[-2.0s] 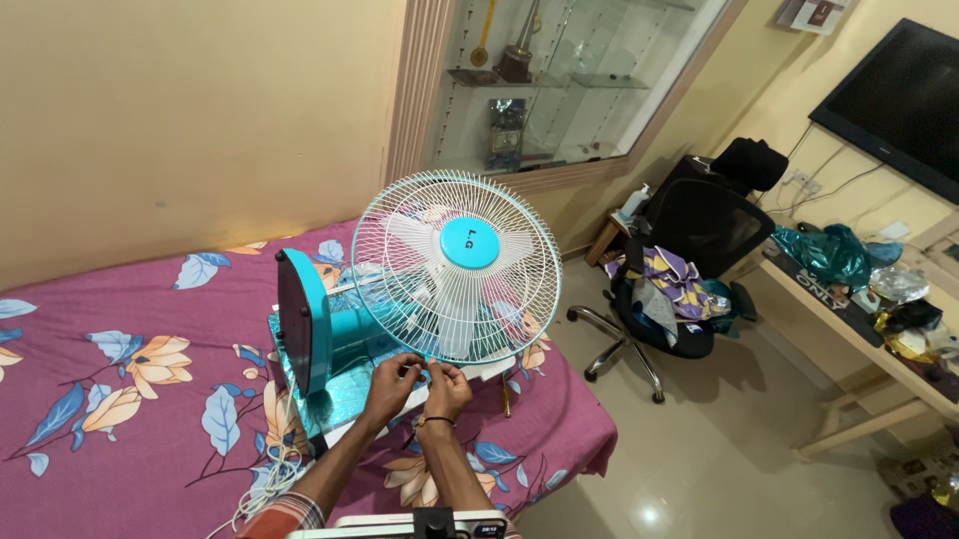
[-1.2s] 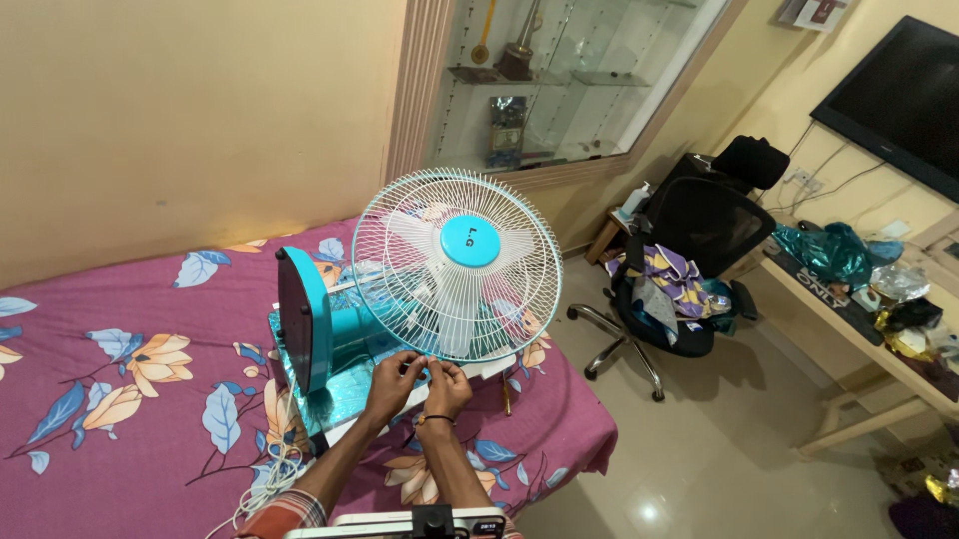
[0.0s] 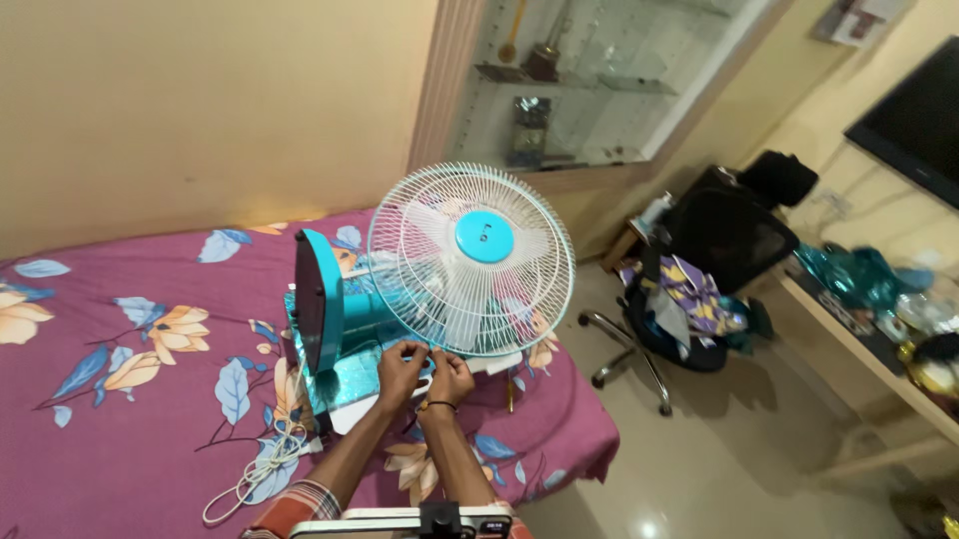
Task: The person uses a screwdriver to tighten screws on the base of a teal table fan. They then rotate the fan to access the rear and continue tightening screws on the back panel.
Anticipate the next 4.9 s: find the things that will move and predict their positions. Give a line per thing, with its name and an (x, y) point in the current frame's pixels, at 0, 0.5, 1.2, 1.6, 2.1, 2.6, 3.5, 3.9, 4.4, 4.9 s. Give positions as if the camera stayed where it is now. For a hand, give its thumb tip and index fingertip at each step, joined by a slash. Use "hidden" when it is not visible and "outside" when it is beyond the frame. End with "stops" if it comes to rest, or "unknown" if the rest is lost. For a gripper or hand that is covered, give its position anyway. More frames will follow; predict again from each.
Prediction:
yellow-handled screwdriver: (511, 394) (511, 394) (511, 394) (512, 389) (515, 393) (513, 387) (451, 377) (449, 375) (447, 373) (445, 367)
left hand: (425, 347)/(426, 350) (422, 347)/(415, 351) (416, 347)/(417, 349) (411, 343)/(413, 348) (404, 348)/(408, 352) (395, 348)/(401, 351) (394, 330)/(398, 338) stops
right hand: (439, 351)/(442, 356) (432, 352)/(433, 358) (504, 389)/(505, 385) (514, 408)/(506, 389) (516, 415)/(513, 389) (515, 400)/(516, 387) (454, 382)/(450, 369) (453, 381)/(449, 363) stops

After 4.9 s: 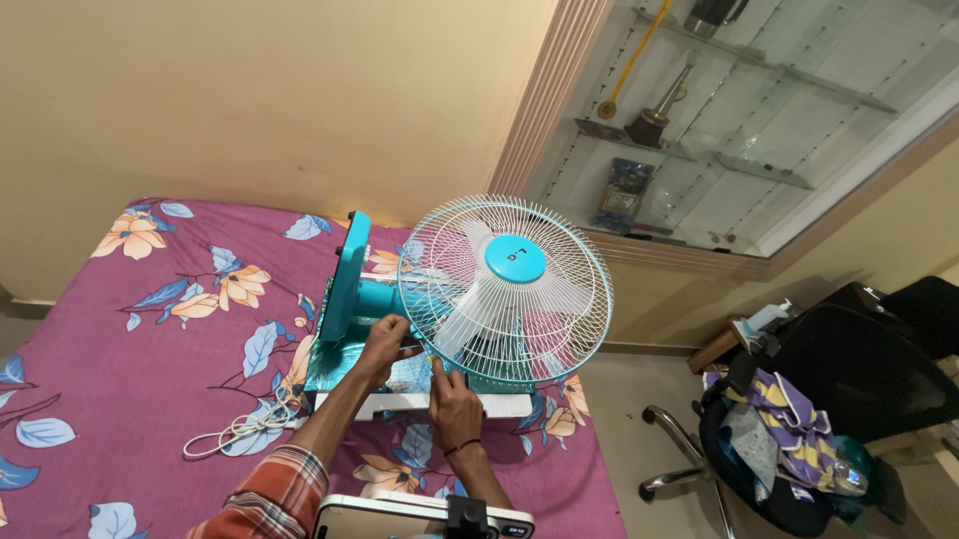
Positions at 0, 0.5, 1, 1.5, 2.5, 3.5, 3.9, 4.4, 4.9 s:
right hand: (433, 381)/(436, 357) (437, 379)/(439, 357) (433, 373)/(436, 374) (439, 367)/(423, 377) (435, 371)/(438, 362) (433, 360)/(424, 369) (426, 376)/(436, 378) (441, 369)/(435, 378) (430, 377)/(440, 385)

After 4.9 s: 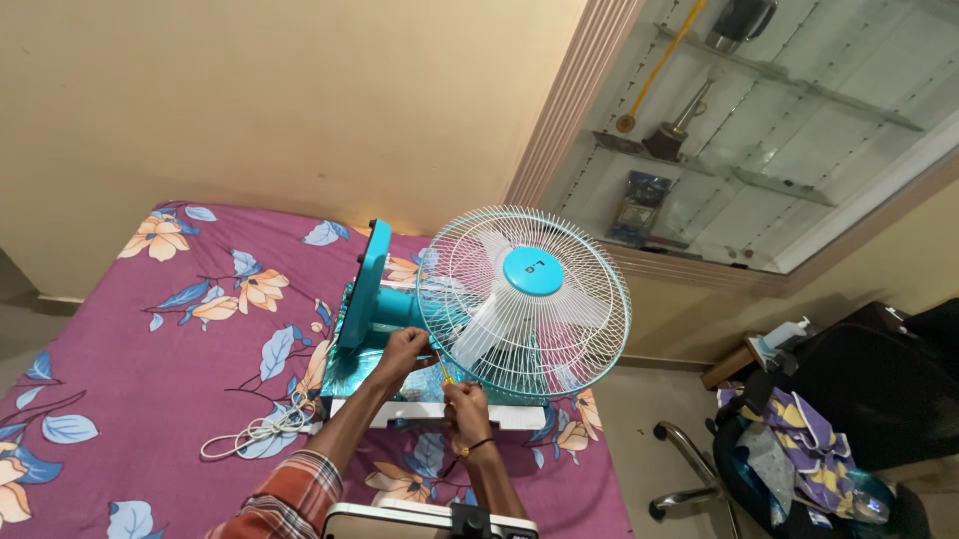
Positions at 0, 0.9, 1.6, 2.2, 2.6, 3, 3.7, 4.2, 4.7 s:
right hand: (446, 385)/(456, 393) (440, 390)/(447, 397) (458, 381)/(445, 395) (451, 390)/(452, 393) (448, 391)/(449, 394) (454, 385)/(441, 399) (453, 387)/(450, 394) (447, 389)/(436, 400) (451, 391)/(453, 389)

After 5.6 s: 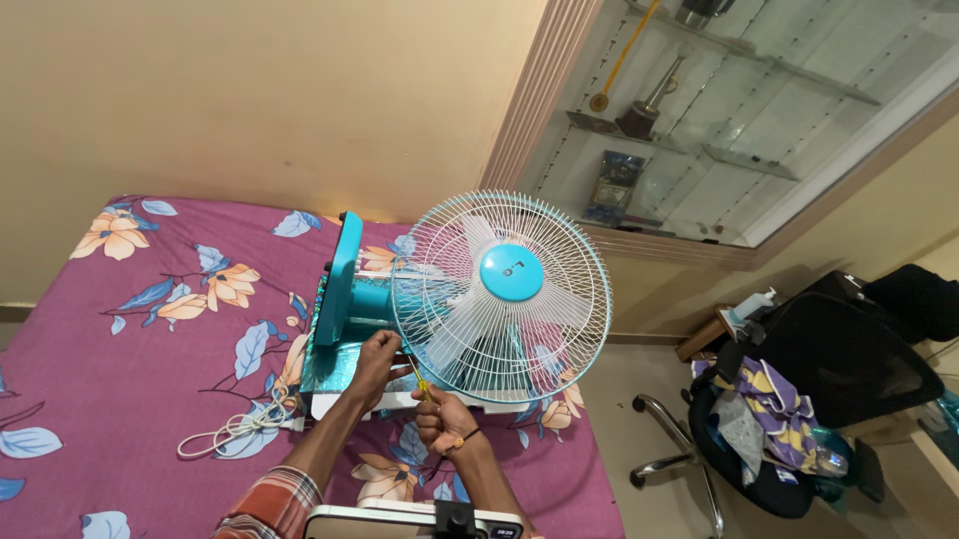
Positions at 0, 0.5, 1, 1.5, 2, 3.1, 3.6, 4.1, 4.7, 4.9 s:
right hand: (430, 384)/(418, 395) (432, 382)/(415, 394) (429, 389)/(432, 383) (429, 384)/(428, 378) (428, 384)/(429, 381) (430, 381)/(432, 376) (428, 381)/(431, 376) (428, 376)/(413, 389) stops

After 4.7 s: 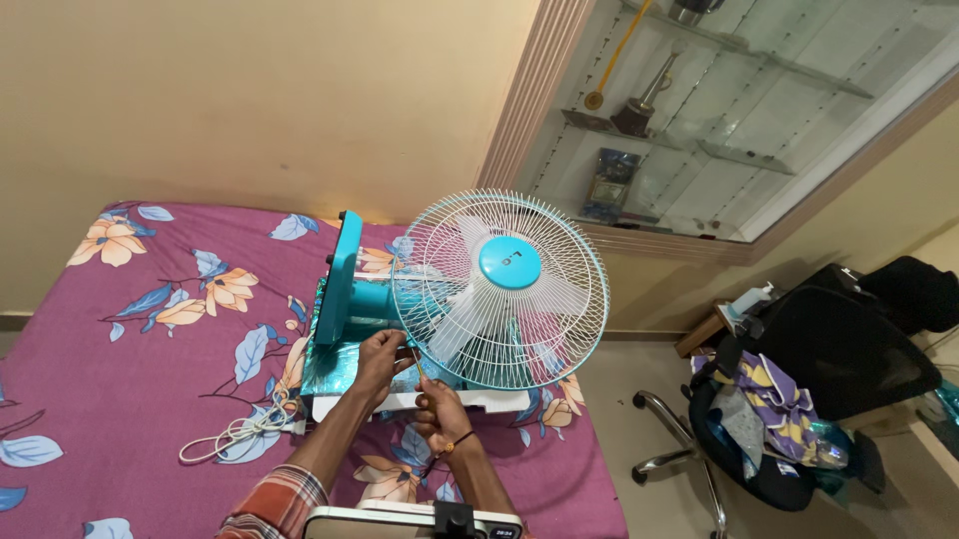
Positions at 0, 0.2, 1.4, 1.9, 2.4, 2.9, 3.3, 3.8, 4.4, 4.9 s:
yellow-handled screwdriver: (423, 380) (425, 381) (428, 371) (422, 376) (442, 378) (444, 364) (444, 353) (437, 348) (436, 340) (435, 335)
teal table fan with white grille: (475, 295) (474, 299) (475, 292) (470, 292) (477, 288) (474, 280) stops
left hand: (403, 333)/(405, 339) (402, 337)/(404, 341) (403, 328)/(407, 335) (402, 329)/(406, 336) (401, 318)/(408, 325) (396, 304)/(403, 311) (394, 293)/(400, 301) stops
right hand: (425, 379)/(423, 390) (422, 382)/(423, 387) (419, 382)/(436, 365) (424, 383)/(426, 370) (438, 383)/(448, 372) (446, 372)/(447, 362) (444, 362)/(447, 350) (439, 359)/(441, 350) (439, 353)/(440, 347) (443, 354)/(438, 340)

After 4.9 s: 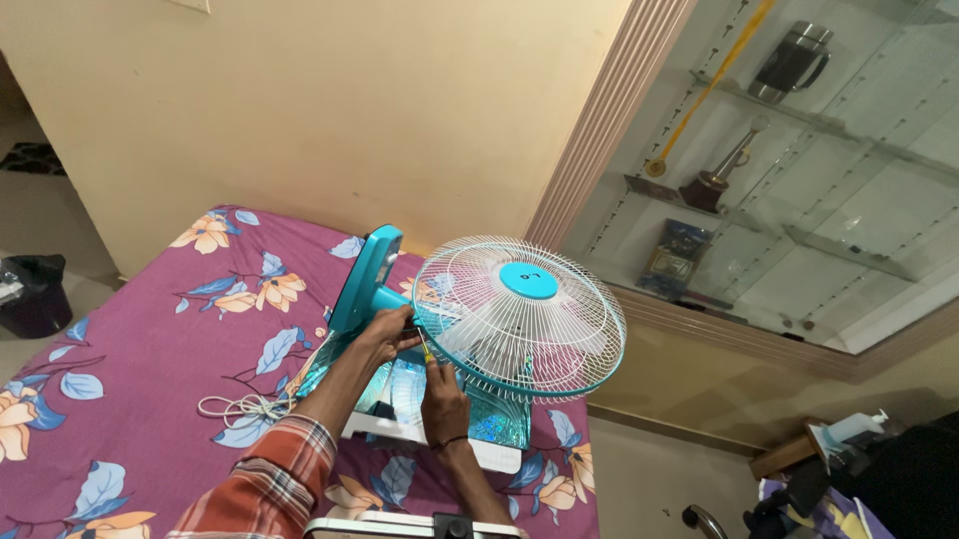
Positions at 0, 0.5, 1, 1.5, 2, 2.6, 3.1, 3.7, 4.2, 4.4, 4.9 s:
right hand: (433, 377)/(431, 361) (432, 369)/(434, 361) (432, 376)/(429, 359) (437, 374)/(433, 356) (426, 358)/(431, 366) (436, 365)/(422, 373) (423, 371)/(418, 377) (437, 372)/(434, 392) (425, 379)/(430, 375) (424, 373)/(426, 386) (428, 374)/(416, 379)

